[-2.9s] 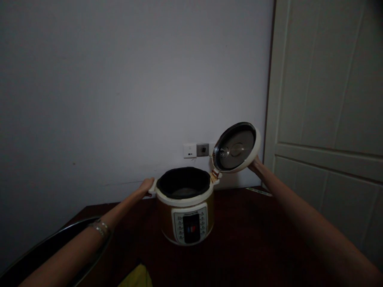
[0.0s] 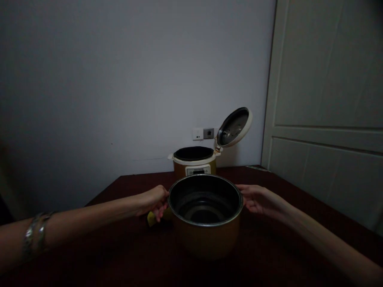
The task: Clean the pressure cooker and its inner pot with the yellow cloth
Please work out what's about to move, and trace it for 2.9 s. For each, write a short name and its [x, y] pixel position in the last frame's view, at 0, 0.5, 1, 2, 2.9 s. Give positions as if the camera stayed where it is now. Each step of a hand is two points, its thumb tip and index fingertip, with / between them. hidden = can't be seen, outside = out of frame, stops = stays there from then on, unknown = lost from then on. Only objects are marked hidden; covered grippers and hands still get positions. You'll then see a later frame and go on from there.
yellow cloth: [152, 218] [152, 218] [152, 218] [163, 214] [202, 161]
left hand: [168, 196]/[169, 206] [173, 203]/[174, 211] [172, 203]/[174, 208] [164, 219]/[168, 209] [206, 160]/[207, 156]
right hand: [239, 193]/[231, 187] [242, 204]/[232, 192] [239, 205]/[229, 194] [251, 201]/[245, 201] [201, 166]/[199, 150]

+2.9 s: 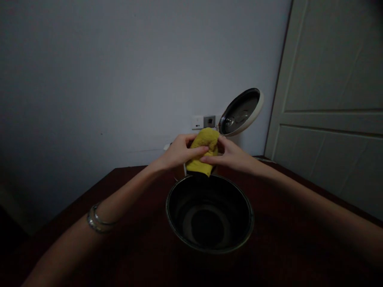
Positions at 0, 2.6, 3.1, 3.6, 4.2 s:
yellow cloth: [203, 151] [207, 212] [204, 209] [201, 206] [189, 223]
left hand: [208, 151]/[209, 145] [198, 174]/[198, 181] stops
right hand: [202, 159]/[200, 138] [224, 226]/[219, 224] unknown

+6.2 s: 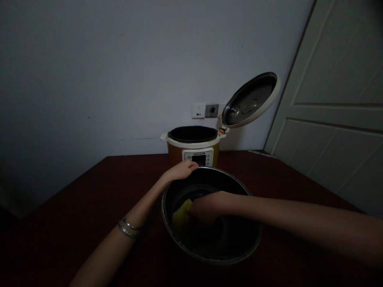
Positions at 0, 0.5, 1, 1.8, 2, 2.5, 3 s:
yellow cloth: [183, 218] [216, 233] [206, 233] [184, 234] [236, 230] [227, 200] [175, 204]
right hand: [195, 236]/[200, 231] [235, 246]/[235, 242] unknown

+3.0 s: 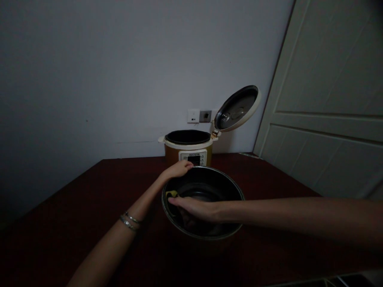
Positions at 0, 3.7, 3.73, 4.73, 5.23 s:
yellow cloth: [173, 197] [205, 182] [209, 184] [212, 186] [194, 197]
right hand: [170, 196]/[172, 217] [215, 195]/[212, 198] [217, 199]/[215, 201] [209, 198]/[220, 192] [219, 211]/[224, 202]

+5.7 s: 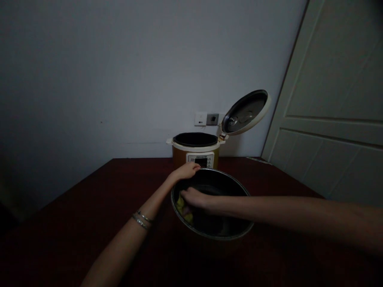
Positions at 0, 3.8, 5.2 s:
yellow cloth: [184, 209] [194, 217] [189, 209]
right hand: [182, 194]/[178, 202] [187, 211]/[185, 216] [179, 207]/[181, 222]

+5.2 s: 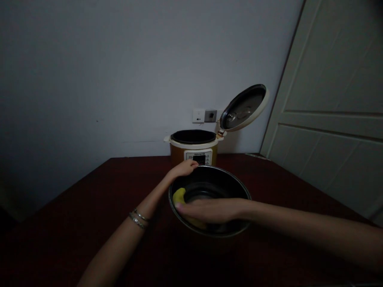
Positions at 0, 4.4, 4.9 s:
yellow cloth: [186, 207] [216, 222] [216, 222]
right hand: [174, 206]/[178, 220] [239, 232]/[216, 209] [214, 243]/[213, 229]

